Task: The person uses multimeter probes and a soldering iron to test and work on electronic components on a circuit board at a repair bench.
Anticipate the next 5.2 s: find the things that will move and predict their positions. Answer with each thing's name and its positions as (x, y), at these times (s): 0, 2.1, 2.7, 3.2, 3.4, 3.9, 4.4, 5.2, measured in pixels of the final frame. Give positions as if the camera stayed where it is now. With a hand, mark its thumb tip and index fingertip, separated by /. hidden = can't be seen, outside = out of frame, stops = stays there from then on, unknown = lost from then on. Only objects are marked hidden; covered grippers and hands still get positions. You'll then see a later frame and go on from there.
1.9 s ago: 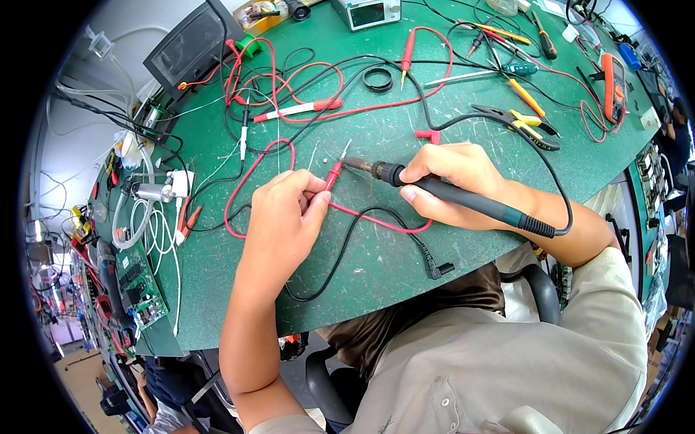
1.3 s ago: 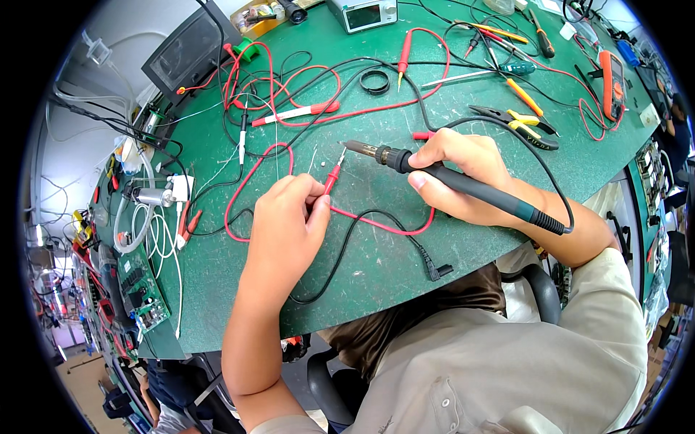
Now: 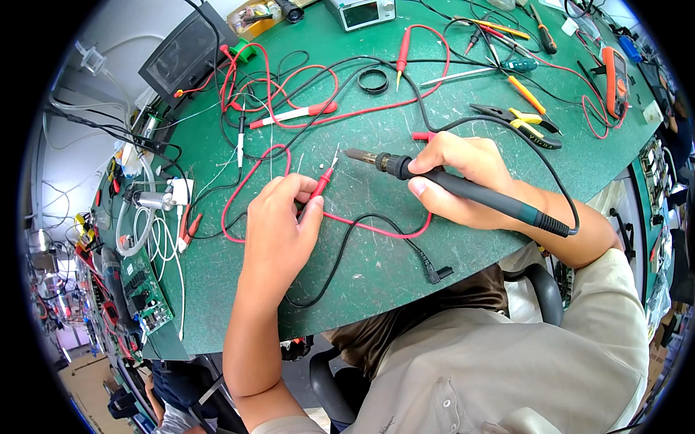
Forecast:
black soldering iron: (456, 184) (444, 199) (444, 199) (442, 202) (446, 193) (460, 177) (468, 172) (444, 144)
right hand: (416, 190)/(418, 170) (403, 199)/(409, 185) (404, 200)/(410, 185) (403, 201)/(408, 187) (406, 193)/(411, 177) (423, 176)/(426, 157) (431, 173)/(431, 150) (431, 158)/(421, 143)

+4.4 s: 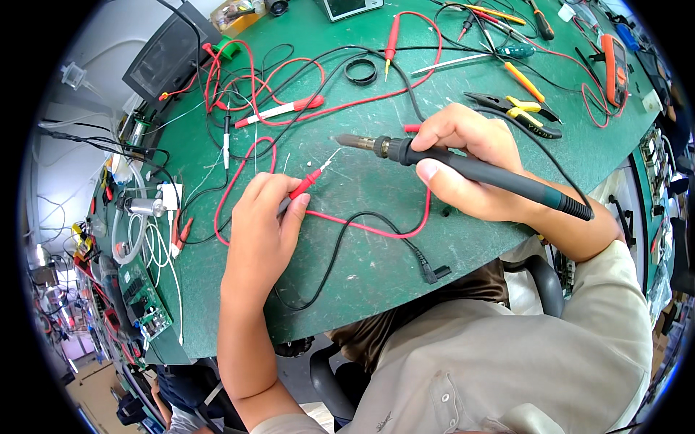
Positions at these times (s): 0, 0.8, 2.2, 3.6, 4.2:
black soldering iron: (465, 166) (438, 137) (423, 154) stops
red multimeter probe with lead: (303, 187) (305, 197) (311, 202) stops
left hand: (303, 196)/(296, 186) (303, 208)/(298, 197) (300, 220)/(298, 203) (303, 225)/(299, 206) (304, 224)/(299, 203)
right hand: (424, 168)/(424, 143) (424, 152)/(414, 136) (433, 169)/(422, 145) stops

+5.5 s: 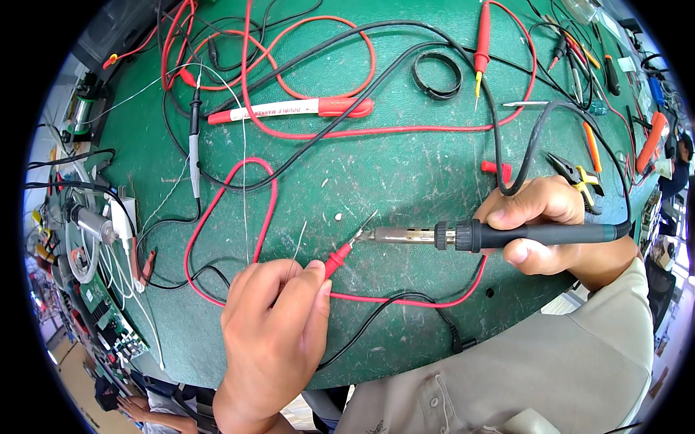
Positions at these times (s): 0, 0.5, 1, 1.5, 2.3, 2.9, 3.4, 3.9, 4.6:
black soldering iron: (494, 235) (494, 235) (493, 235) (498, 224) (504, 213) stops
right hand: (500, 260)/(497, 223) (499, 260)/(495, 223) (496, 262)/(491, 222) (515, 247)/(505, 213) (523, 223)/(508, 200) (528, 225)/(511, 198) (528, 225)/(511, 199) (528, 227)/(513, 200) (533, 224)/(516, 194)

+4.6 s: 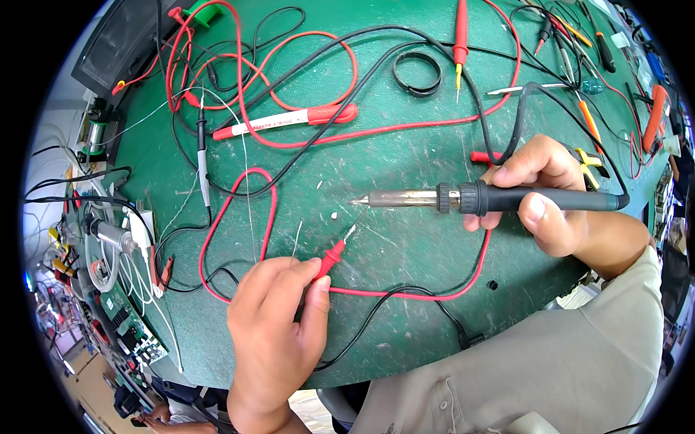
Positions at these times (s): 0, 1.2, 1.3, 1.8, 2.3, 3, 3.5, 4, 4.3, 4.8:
black soldering iron: (496, 199) (495, 199) (495, 199) (497, 199) (497, 211) (497, 214) (493, 213) (505, 197) (517, 185) (553, 182)
red multimeter probe with lead: (327, 263) (327, 261) (327, 261) (322, 262) (314, 259) (311, 258) (309, 258) (286, 252) (270, 257) (298, 257)
left hand: (322, 286)/(315, 269) (321, 284)/(316, 265) (322, 284)/(315, 265) (317, 283)/(310, 266) (309, 279)/(302, 262) (309, 276)/(302, 261) (307, 273)/(299, 260) (276, 268)/(275, 251) (260, 267)/(257, 250) (300, 262)/(286, 243)
right hand: (525, 211)/(505, 182) (524, 209)/(501, 181) (524, 211)/(501, 183) (528, 208)/(503, 183) (519, 215)/(503, 193) (513, 223)/(501, 199) (506, 221)/(491, 201) (516, 190)/(496, 182) (526, 174)/(502, 166) (581, 185)/(540, 153)

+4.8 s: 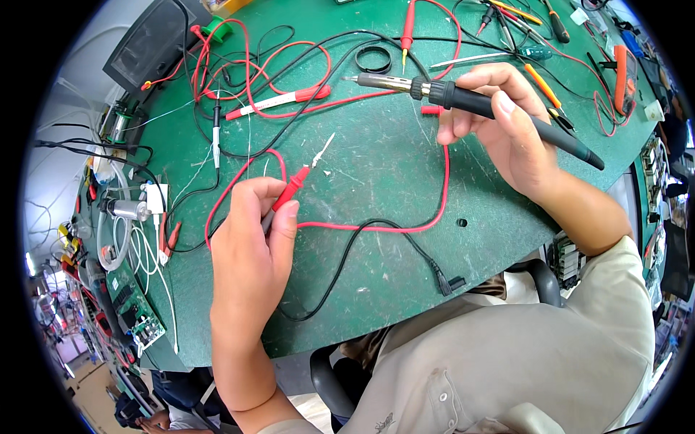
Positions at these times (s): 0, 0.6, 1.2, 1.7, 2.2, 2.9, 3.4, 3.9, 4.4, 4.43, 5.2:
black soldering iron: (478, 104) (470, 160) (465, 175) (466, 177) (464, 180) (461, 178) (468, 174) stops
red multimeter probe with lead: (285, 196) (317, 203) (321, 207) stops
left hand: (286, 200)/(276, 185) (307, 216)/(303, 204) (309, 222)/(306, 205) (310, 228)/(310, 204) (310, 222)/(309, 204) (311, 223)/(310, 206) (313, 225)/(310, 206) (312, 223)/(311, 206) (312, 222)/(311, 205) (313, 222)/(311, 205) (314, 229)/(309, 209)
right hand: (501, 98)/(462, 86) (462, 179)/(463, 148) (459, 198)/(456, 164) (458, 196)/(456, 166) (454, 197)/(452, 167) (453, 196)/(452, 166) (462, 192)/(461, 164) (455, 194)/(455, 166) stops

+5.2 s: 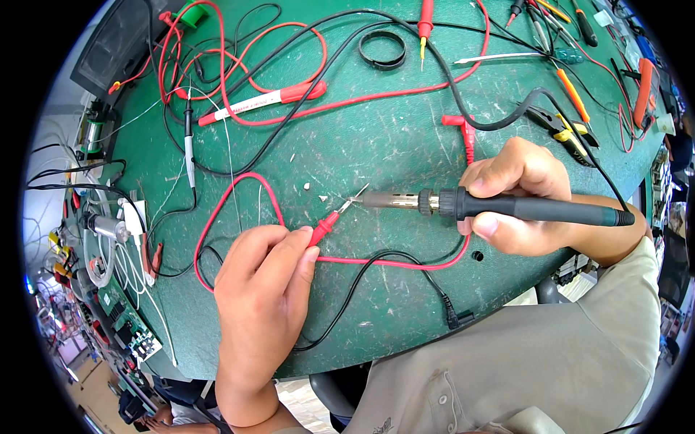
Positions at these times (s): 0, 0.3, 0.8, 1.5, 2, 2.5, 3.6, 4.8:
black soldering iron: (491, 205) (491, 204) (497, 176) (547, 165) (553, 160) (552, 169) (512, 210) (554, 166)
red multimeter probe with lead: (318, 232) (314, 234) (281, 225) (177, 221) (107, 262) (105, 247) (235, 221) (225, 234)
left hand: (309, 257)/(302, 236) (308, 254)/(302, 235) (276, 235)/(269, 220) (180, 239)/(162, 216) (111, 282)/(100, 233) (87, 283)/(87, 218) (241, 221)/(239, 201) (219, 299)/(252, 270)
right hand: (473, 224)/(479, 193) (479, 222)/(485, 189) (504, 199)/(507, 156) (512, 163)/(525, 134) (521, 151)/(531, 123) (515, 165)/(526, 135) (473, 220)/(478, 193) (544, 167)/(532, 126)

